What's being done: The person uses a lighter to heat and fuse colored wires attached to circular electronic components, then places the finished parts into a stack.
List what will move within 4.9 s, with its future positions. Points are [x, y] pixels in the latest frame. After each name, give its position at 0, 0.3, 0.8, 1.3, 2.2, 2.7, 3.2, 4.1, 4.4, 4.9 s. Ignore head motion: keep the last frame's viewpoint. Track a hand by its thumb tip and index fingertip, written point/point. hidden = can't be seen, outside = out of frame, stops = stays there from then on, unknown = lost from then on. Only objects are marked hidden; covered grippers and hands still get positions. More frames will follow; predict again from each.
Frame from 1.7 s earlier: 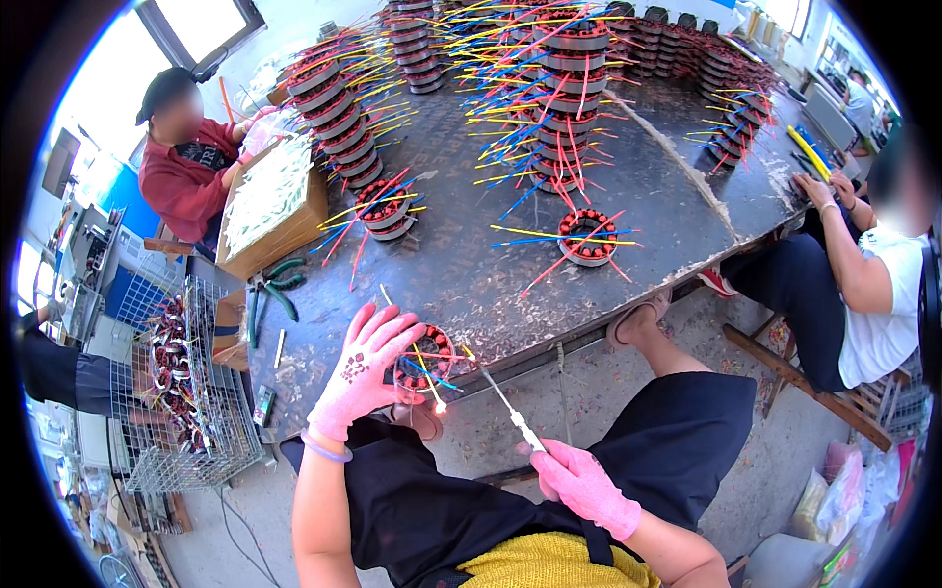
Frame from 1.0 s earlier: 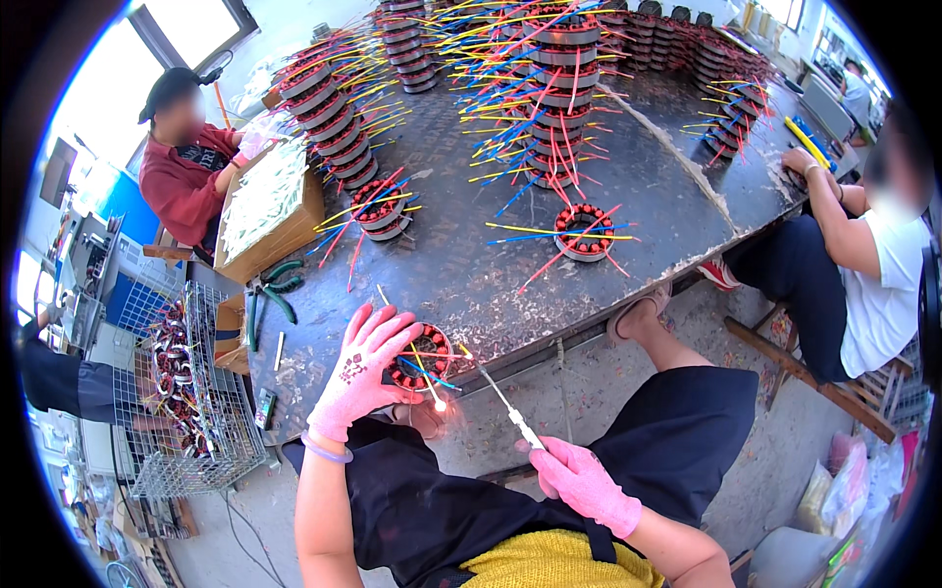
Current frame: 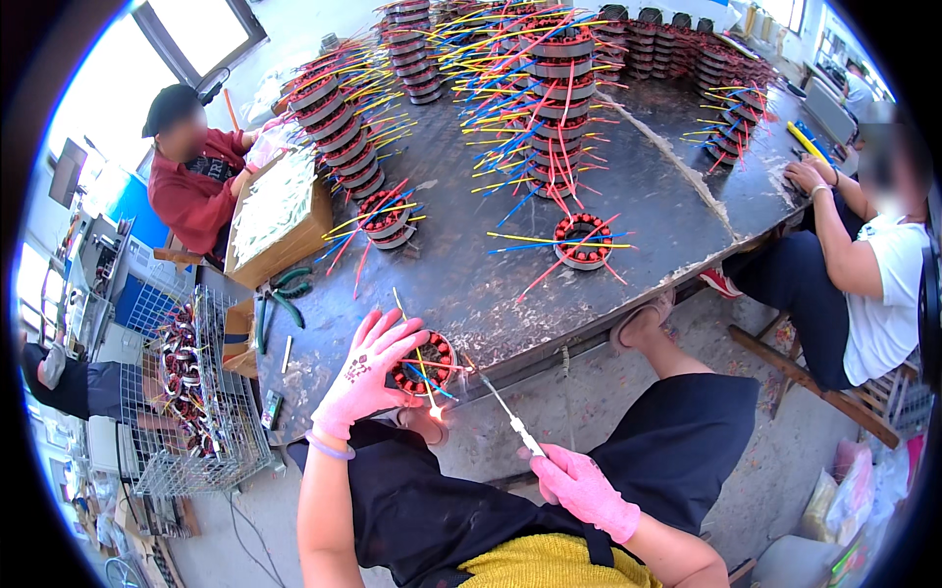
slim metal gas torch lighter: [518, 426] [520, 431] [519, 431] [519, 430] [518, 430] [593, 400] [638, 374] [657, 357] stops
round stator with colored wires: [422, 363] [425, 365] [424, 365] [424, 364] [424, 366] [411, 364] [348, 279] [379, 203] [378, 200] [372, 271]
left hand: [415, 401]/[426, 334] [415, 402]/[427, 333] [420, 404]/[426, 332] [419, 403]/[425, 333] [424, 405]/[426, 337] [435, 413]/[405, 329] [378, 329]/[333, 250] [400, 226]/[365, 193] [395, 224]/[362, 191] [386, 333]/[368, 229]
right hand: [535, 462]/[519, 458] [534, 464]/[518, 460] [533, 465]/[519, 461] [534, 463]/[517, 460] [533, 464]/[517, 458] [606, 440]/[585, 433] [648, 410]/[646, 437] [666, 395]/[664, 427] stops

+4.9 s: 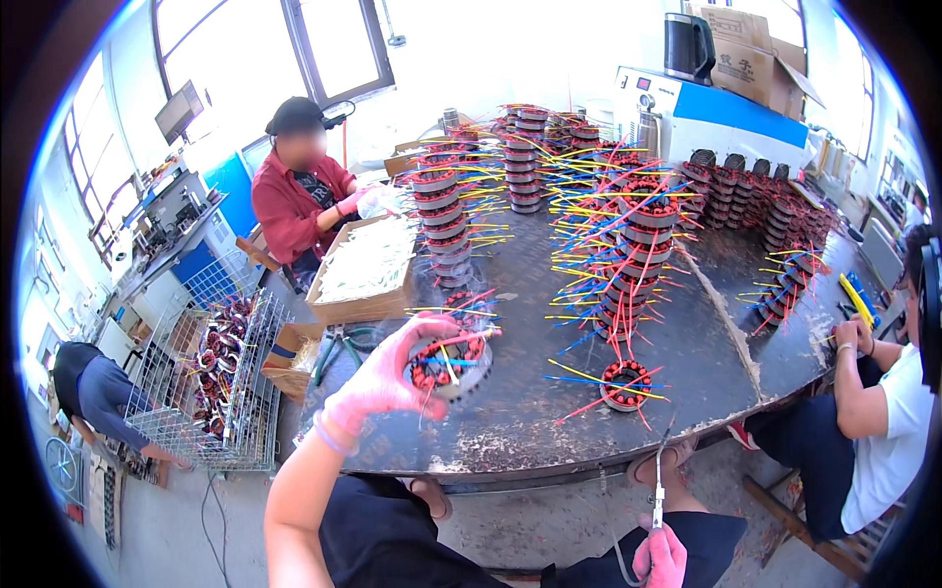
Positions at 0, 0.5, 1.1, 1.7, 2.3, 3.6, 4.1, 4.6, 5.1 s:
slim metal gas torch lighter: [658, 497] [655, 508] [577, 527] [556, 544] [553, 543] [553, 541] [650, 502] [657, 483] [653, 487]
round stator with colored wires: [449, 366] [450, 414] [457, 438] [444, 426] [445, 428] [442, 428] [442, 390] [454, 300] [456, 297]
left hand: [446, 419]/[454, 329] [437, 486]/[467, 376] [455, 491]/[469, 402] [439, 450]/[437, 404] [440, 453]/[440, 406] [442, 455]/[438, 405] [457, 436]/[435, 356] [464, 323]/[442, 280] [470, 325]/[444, 277]
right hand: [656, 529]/[646, 553] [652, 543]/[642, 569] [588, 571]/[564, 559] outside/[544, 582] outside/[543, 583] [570, 586]/[545, 579] [653, 541]/[627, 534] [663, 519]/[637, 518] [657, 523]/[632, 527]

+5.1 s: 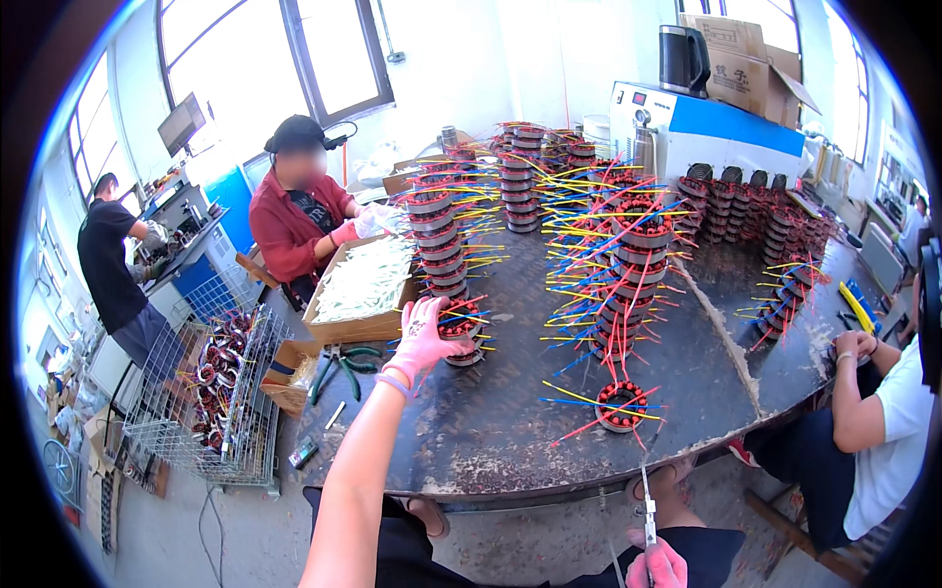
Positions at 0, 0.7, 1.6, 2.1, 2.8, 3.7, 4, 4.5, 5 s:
slim metal gas torch lighter: [651, 509] [630, 536] [633, 541] [623, 519] [631, 538] [665, 532] [672, 525] [662, 520] [591, 521]
round stator with colored wires: [621, 406] [621, 406] [621, 406] [621, 406] [621, 406] [621, 406] [627, 407] [610, 411] [472, 443]
right hand: [654, 545]/[629, 549] [636, 578]/[607, 565] [631, 575]/outside [622, 581]/[614, 564] [635, 567]/outside [665, 570]/[640, 554] [668, 562]/[646, 546] [659, 553]/[636, 538] [590, 555]/[567, 539]

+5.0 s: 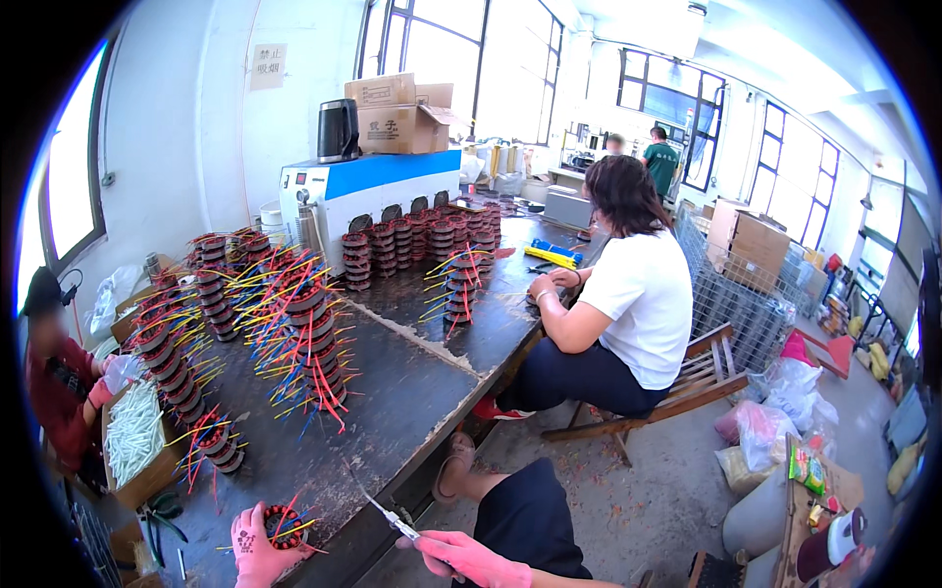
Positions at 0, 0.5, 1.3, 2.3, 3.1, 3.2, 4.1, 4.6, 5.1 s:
slim metal gas torch lighter: [396, 520] [385, 530] [395, 531] [397, 562] [392, 577] stops
left hand: [308, 555]/[261, 506] [280, 529]/[257, 509] [290, 531]/[268, 504] [328, 550]/[272, 506] [306, 556]/[266, 506] stops
right hand: [418, 541]/[395, 544] [407, 549]/[387, 554] [415, 549]/[394, 552] [419, 576]/[412, 583] outside outside stops

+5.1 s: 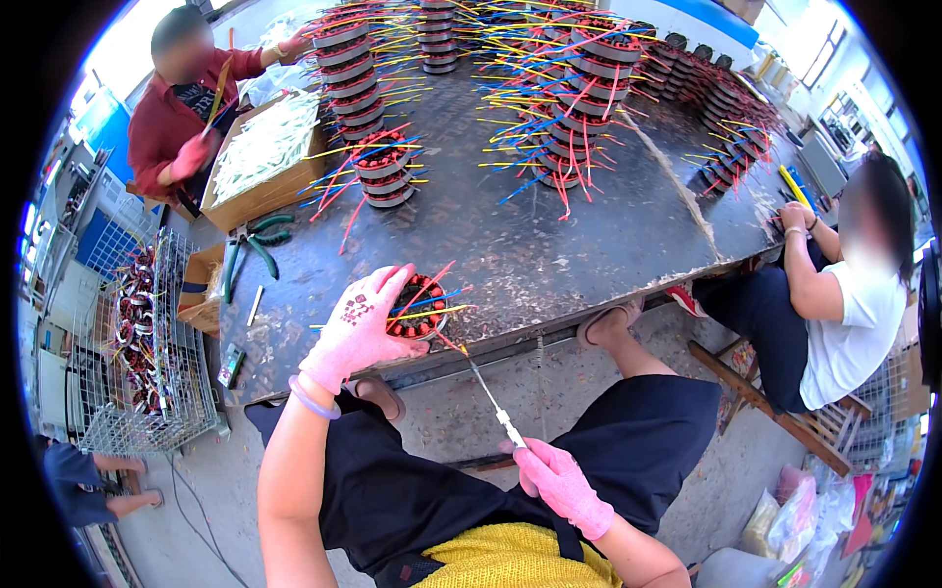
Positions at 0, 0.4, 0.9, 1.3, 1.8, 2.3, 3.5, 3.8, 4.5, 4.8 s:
slim metal gas torch lighter: [503, 419] [505, 419] [504, 418] [503, 418] [503, 417] [503, 419] [505, 420] [506, 420] [528, 403] [566, 384]
round stator with colored wires: [415, 307] [416, 307] [414, 307] [414, 308] [414, 308] [415, 309] [415, 309] [414, 309] [405, 298] [393, 288]
right hand: [519, 453]/[502, 451] [520, 452]/[501, 447] [520, 453]/[502, 448] [519, 451]/[501, 448] [518, 453]/[498, 446] [518, 453]/[500, 448] [518, 453]/[500, 451] [519, 453]/[501, 451] [543, 442]/[523, 435] [575, 418]/[574, 448]

